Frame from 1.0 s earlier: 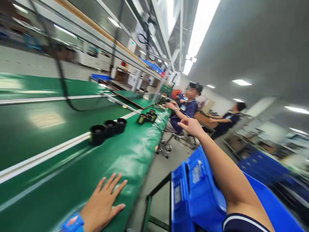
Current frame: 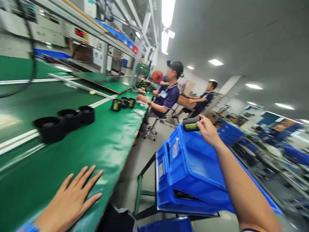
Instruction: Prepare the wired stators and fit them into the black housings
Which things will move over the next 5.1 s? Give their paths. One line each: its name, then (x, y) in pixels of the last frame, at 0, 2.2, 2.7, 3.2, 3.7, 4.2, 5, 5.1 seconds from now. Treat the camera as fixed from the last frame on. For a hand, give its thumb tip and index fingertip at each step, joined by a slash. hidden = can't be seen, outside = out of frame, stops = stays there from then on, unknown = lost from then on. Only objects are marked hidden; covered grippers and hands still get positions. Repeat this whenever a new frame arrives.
black housing with yellow-green label: (192, 124) hidden hidden hidden (27, 145) stops
blue plastic bin: (212, 168) outside outside outside hidden hidden hidden hidden
right hand: (197, 124)/(197, 127) outside outside (166, 231)/(169, 229) unknown

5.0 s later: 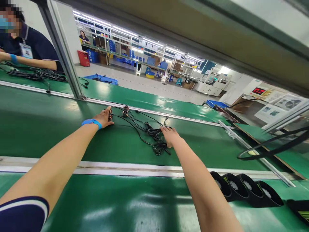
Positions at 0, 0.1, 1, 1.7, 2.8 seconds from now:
copper-wound stator with black cable: (110, 113) (111, 113) (119, 218) (123, 228) (123, 228)
copper-wound stator with black cable: (110, 118) (111, 117) outside outside outside
copper-wound stator with black cable: (126, 109) (126, 109) (126, 109) (126, 109) (133, 122)
copper-wound stator with black cable: (126, 113) (126, 113) (126, 113) (126, 113) (135, 131)
left hand: (114, 120)/(111, 107) (114, 121)/(111, 107) outside/(131, 208) (114, 210)/(121, 183) (116, 223)/(121, 185)
right hand: (168, 142)/(159, 127) (169, 142)/(161, 129) outside (168, 139)/(170, 126) (165, 124)/(173, 120)

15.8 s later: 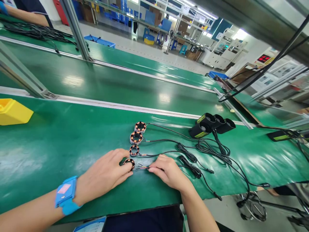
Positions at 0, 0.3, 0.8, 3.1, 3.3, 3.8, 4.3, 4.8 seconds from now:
copper-wound stator with black cable: (129, 165) (127, 168) (130, 165) (133, 164) (123, 163) (121, 162) (119, 164) (118, 162)
left hand: (129, 168)/(125, 170) (127, 173)/(124, 173) (133, 171)/(137, 171) (139, 169)/(141, 165) (130, 163)/(132, 165) (129, 167)/(134, 167) (129, 165)/(130, 167) (129, 169)/(132, 168)
right hand: (148, 170)/(147, 172) (146, 172)/(145, 174) (147, 171)/(146, 175) (142, 168)/(142, 171) (144, 166)/(143, 175) (143, 168)/(143, 176) stops

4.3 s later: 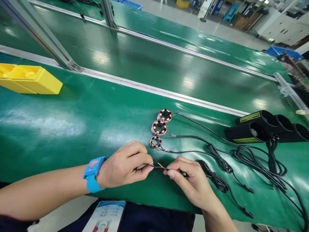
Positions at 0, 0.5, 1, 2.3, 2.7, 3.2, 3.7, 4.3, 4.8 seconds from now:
copper-wound stator with black cable: (141, 166) (140, 162) (141, 167) (142, 166) (141, 167) (142, 166) (143, 160) (143, 164) (142, 159)
left hand: (150, 160)/(151, 163) (150, 166)/(153, 166) (154, 167)/(155, 164) (151, 164)/(155, 165) (151, 162)/(154, 164) (152, 162)/(154, 166) (143, 164)/(136, 180) (133, 175)/(131, 191) (137, 171)/(135, 184)
right hand: (167, 170)/(164, 176) (166, 170)/(163, 176) (166, 171)/(164, 176) (165, 170)/(163, 176) (167, 169)/(165, 174) (164, 169)/(163, 175) (169, 176)/(167, 180) (168, 180)/(166, 184) (166, 179)/(165, 179)

